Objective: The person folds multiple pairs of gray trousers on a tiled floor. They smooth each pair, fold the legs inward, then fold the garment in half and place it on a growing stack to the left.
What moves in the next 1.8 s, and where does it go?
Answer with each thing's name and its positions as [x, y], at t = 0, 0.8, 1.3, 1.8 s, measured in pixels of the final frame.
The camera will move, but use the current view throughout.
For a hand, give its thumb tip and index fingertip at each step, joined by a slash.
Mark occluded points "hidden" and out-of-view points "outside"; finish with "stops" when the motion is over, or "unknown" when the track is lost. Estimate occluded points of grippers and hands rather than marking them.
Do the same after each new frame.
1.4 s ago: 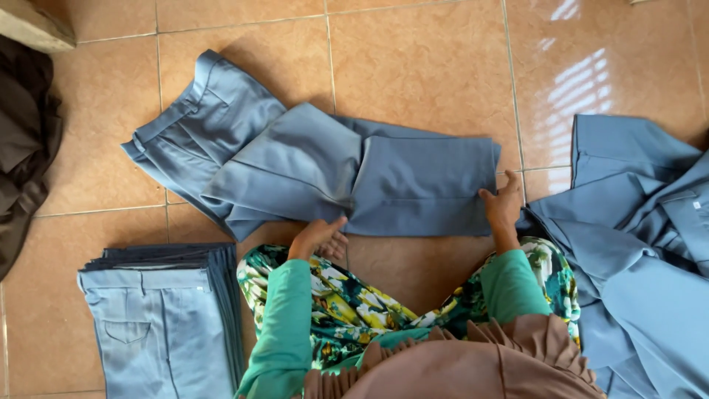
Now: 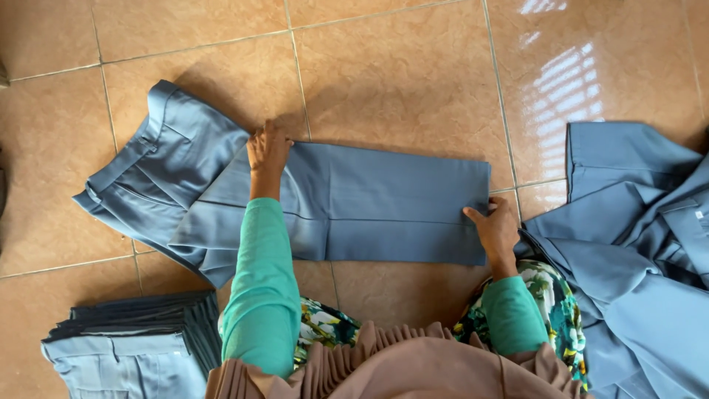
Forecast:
left hand: [290, 142]/[283, 138] [392, 205]/[398, 190] [330, 187]/[309, 172] [353, 207]/[340, 189]
right hand: [466, 209]/[493, 202] [452, 193]/[478, 170] [466, 183]/[486, 166] [461, 209]/[474, 190]

